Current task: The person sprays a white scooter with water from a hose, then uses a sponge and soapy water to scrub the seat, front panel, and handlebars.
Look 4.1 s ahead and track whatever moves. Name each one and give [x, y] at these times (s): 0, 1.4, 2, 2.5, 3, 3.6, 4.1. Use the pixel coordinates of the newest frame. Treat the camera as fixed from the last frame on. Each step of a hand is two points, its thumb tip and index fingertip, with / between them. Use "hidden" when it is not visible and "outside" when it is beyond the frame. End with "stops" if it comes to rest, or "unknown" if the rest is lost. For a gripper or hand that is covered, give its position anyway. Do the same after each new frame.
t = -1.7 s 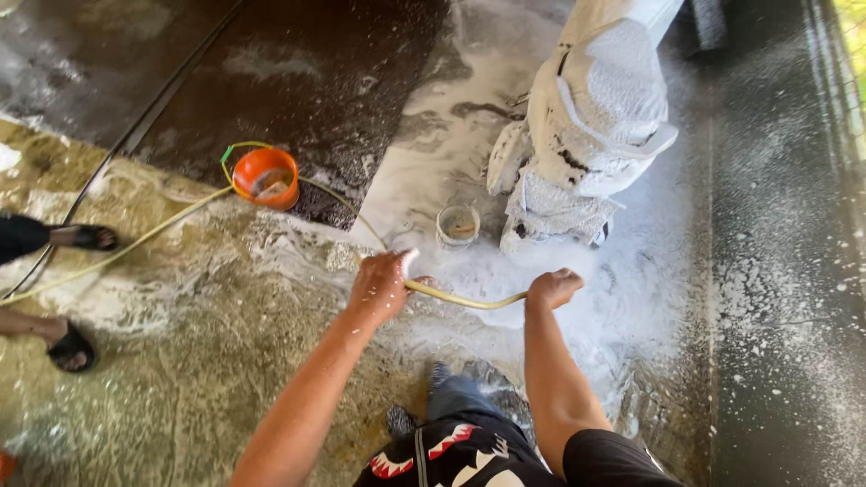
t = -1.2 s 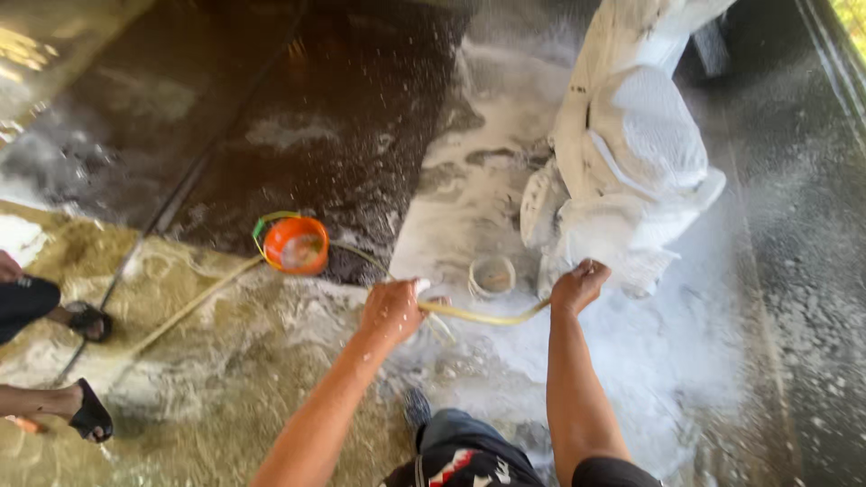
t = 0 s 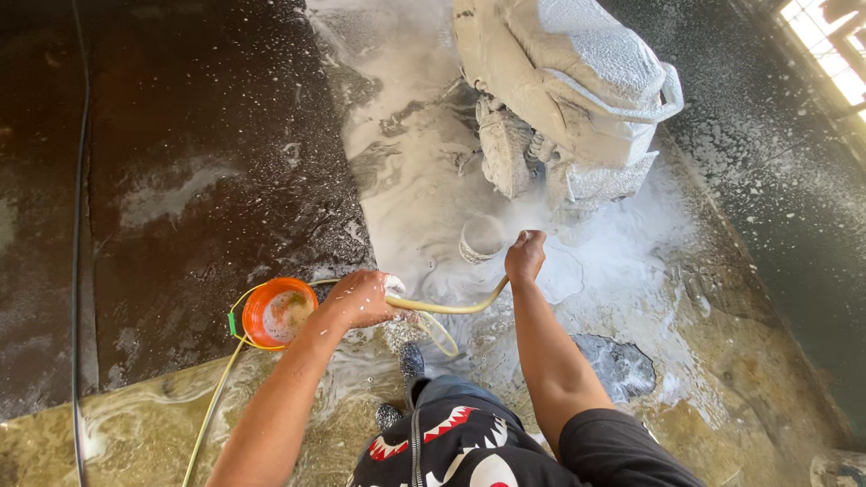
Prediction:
yellow hose: [453, 308] [425, 276] [419, 359] [407, 369] [404, 384] [409, 367] [414, 388]
orange bucket with yellow and green handle: [280, 313] [280, 313] [280, 313] [343, 323] [334, 330] [354, 321] [344, 312]
left hand: [404, 314]/[399, 298] [380, 268]/[369, 281] [384, 367]/[386, 363] [302, 329]/[286, 338] [337, 301]/[336, 310] [337, 300]/[341, 309] [350, 292]/[352, 298]
right hand: [524, 233]/[529, 234] [501, 257]/[507, 258] [451, 291]/[455, 295] [423, 309]/[425, 309] [423, 300]/[432, 289] [409, 318]/[409, 312] [338, 371]/[333, 369]

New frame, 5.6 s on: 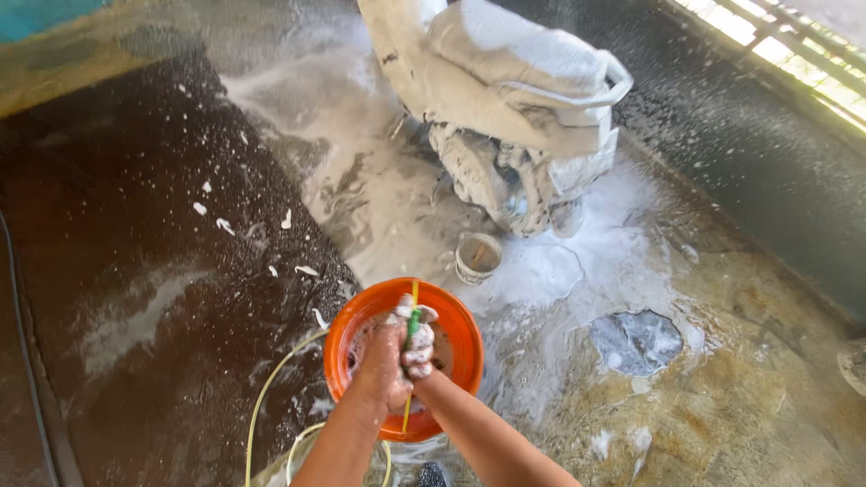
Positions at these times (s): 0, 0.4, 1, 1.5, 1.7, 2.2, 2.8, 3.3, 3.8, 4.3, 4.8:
orange bucket with yellow and green handle: [403, 358] [464, 294] [432, 101] outside outside [379, 65] [380, 124] [400, 126] stops
green shaggy wash mitt: hidden hidden [472, 128] [414, 20] [404, 26] [384, 79] [387, 95] [396, 117] [399, 47] outside outside
orange shaggy wash mitt: hidden hidden [476, 127] [421, 21] [406, 25] [390, 83] [399, 104] [405, 102] [413, 49] outside outside
left hand: [404, 301]/[428, 319] [455, 223]/[472, 250] [438, 69]/[459, 102] outside outside [375, 76]/[380, 82] [388, 134]/[394, 138] [387, 134]/[396, 143] [394, 69]/[414, 78] outside [521, 13]/outside
right hand: [445, 347]/[441, 352] [430, 271]/[439, 274] [482, 147]/[482, 141] [422, 34]/[413, 20] [410, 40]/[408, 31] [387, 93]/[385, 93] [396, 117]/[400, 114] [400, 114]/[404, 112] [411, 54]/[412, 58] outside [557, 13]/[601, 11]

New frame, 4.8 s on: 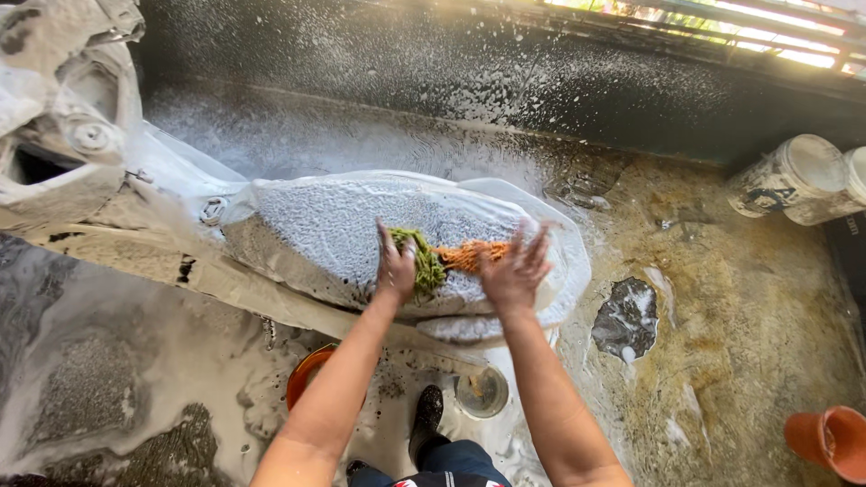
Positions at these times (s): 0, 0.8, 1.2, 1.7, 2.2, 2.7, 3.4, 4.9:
green shaggy wash mitt: [417, 262] [436, 206] [442, 205] [414, 213] [378, 222] [328, 201] [299, 235] [389, 284]
orange shaggy wash mitt: [476, 256] [498, 205] [512, 199] [484, 199] [453, 202] [404, 198] [374, 234] [507, 239]
left hand: [410, 235]/[376, 215] [449, 209]/[449, 186] [460, 216]/[463, 196] [427, 219]/[426, 198] [392, 229]/[391, 205] [343, 208]/[342, 186] [310, 248]/[310, 226] [412, 297]/[389, 275]
right hand: [479, 241]/[527, 215] [457, 218]/[464, 197] [478, 199]/[492, 178] [445, 202]/[455, 181] [415, 214]/[423, 192] [366, 205]/[375, 187] [344, 234]/[361, 213] [488, 243]/[512, 228]

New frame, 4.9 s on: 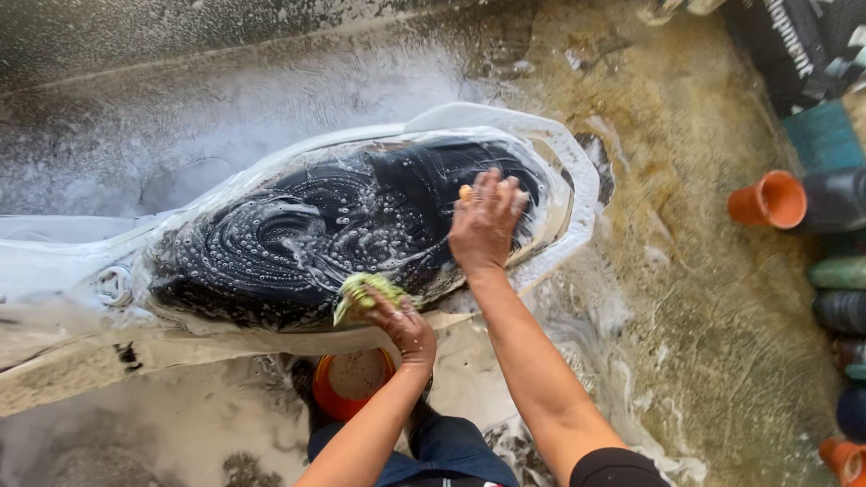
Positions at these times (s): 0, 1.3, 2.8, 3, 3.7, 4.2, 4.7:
green shaggy wash mitt: [369, 295] [433, 220] [452, 139] [429, 130] [411, 111] [433, 212] [394, 243]
orange shaggy wash mitt: [480, 198] [523, 268] [507, 141] [549, 180] [508, 274] [487, 272] [444, 250]
left hand: [400, 297]/[365, 285] [434, 247]/[447, 221] [454, 118]/[448, 122] [444, 125]/[442, 116] [401, 119]/[399, 105] [450, 233]/[449, 195] [402, 249]/[418, 220]
right hand: [462, 209]/[481, 182] [514, 253]/[549, 256] [505, 151]/[513, 140] [545, 181]/[550, 178] [479, 288]/[504, 273] [495, 267]/[517, 249] [453, 225]/[476, 196]

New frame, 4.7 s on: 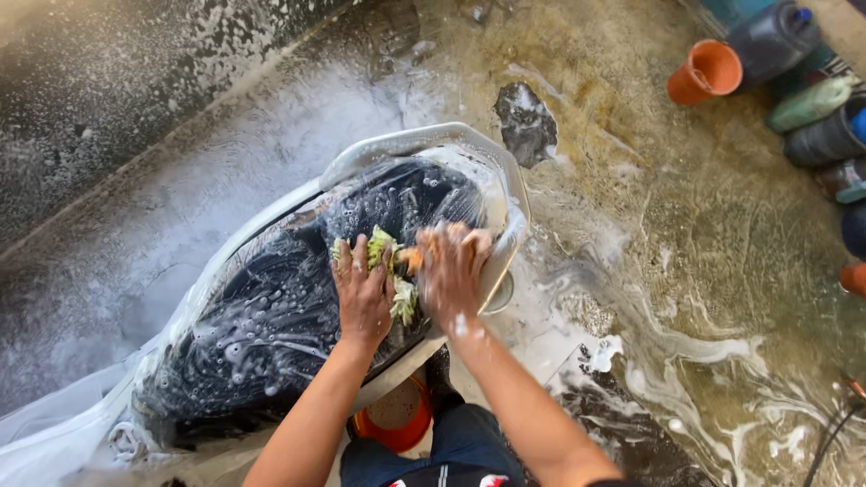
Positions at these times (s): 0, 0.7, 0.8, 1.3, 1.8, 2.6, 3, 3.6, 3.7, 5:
green shaggy wash mitt: [379, 268] [389, 265] [406, 267] [411, 333] [561, 268] [589, 273] [552, 228] [559, 192] [529, 229] [528, 253]
orange shaggy wash mitt: [426, 253] [432, 183] [441, 189] [465, 290] [600, 192] [543, 212] [542, 187] [488, 161] [531, 159] [534, 161]
left hand: [389, 269]/[391, 237] [417, 263]/[390, 235] [434, 276]/[404, 245] [415, 332]/[397, 330] [584, 280]/[580, 271] [569, 256]/[557, 243] [563, 234]/[546, 226] [548, 202]/[531, 220] [534, 212]/[532, 243] [527, 245]/[518, 268]
right hand: [424, 227]/[433, 191] [427, 197]/[433, 168] [435, 221]/[426, 185] [471, 303]/[453, 289] [627, 168]/[604, 163] [533, 224]/[520, 188] [559, 199]/[550, 181] [504, 175]/[481, 173] [555, 171]/[542, 169] [529, 161]/[512, 153]

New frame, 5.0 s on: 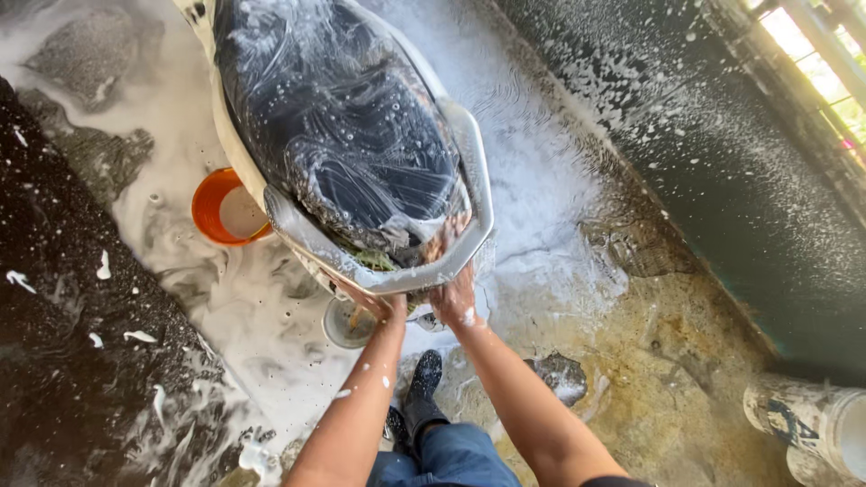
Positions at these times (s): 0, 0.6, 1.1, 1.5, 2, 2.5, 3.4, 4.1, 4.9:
green shaggy wash mitt: [368, 262] [303, 232] [301, 218] [253, 212] [362, 252] [389, 185] [411, 126] stops
orange shaggy wash mitt: [445, 238] [479, 214] [497, 218] [477, 221] [471, 222] [449, 167] [419, 91] [430, 112] [443, 101]
left hand: [374, 257]/[355, 254] [310, 230]/[303, 229] [312, 224]/[322, 219] [253, 218]/[271, 205] [403, 236]/[401, 203] [453, 174]/[413, 132] [446, 98]/[411, 75] [448, 98]/[409, 78] [450, 107]/[432, 80]
right hand: [445, 232]/[451, 210] [483, 216]/[483, 209] [506, 229]/[501, 222] [488, 232]/[478, 218] [468, 227]/[467, 208] [457, 180]/[461, 161] [421, 112]/[414, 91] [435, 127]/[421, 110] [447, 107]/[442, 95]

